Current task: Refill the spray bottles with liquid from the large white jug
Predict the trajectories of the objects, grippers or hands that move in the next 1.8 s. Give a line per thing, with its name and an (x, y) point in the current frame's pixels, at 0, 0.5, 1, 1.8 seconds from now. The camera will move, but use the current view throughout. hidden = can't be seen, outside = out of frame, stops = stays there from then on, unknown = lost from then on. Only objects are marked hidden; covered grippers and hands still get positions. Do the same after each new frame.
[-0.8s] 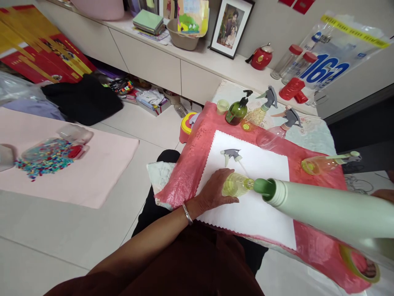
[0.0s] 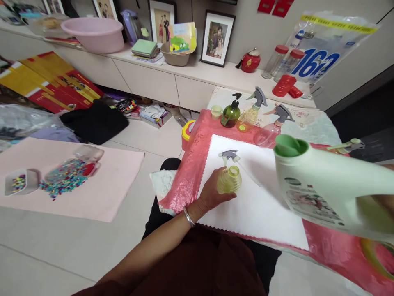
large white jug with green spout: hidden (296, 154) (284, 152) (288, 151)

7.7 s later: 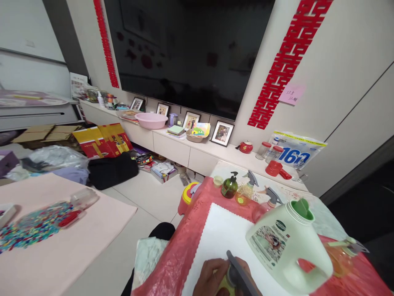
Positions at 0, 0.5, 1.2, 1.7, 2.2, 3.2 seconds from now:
translucent yellow spray bottle: hidden hidden (222, 279) (220, 281) (231, 282) outside
grey trigger spray head with tube: hidden hidden (235, 260) (236, 263) (261, 268) outside

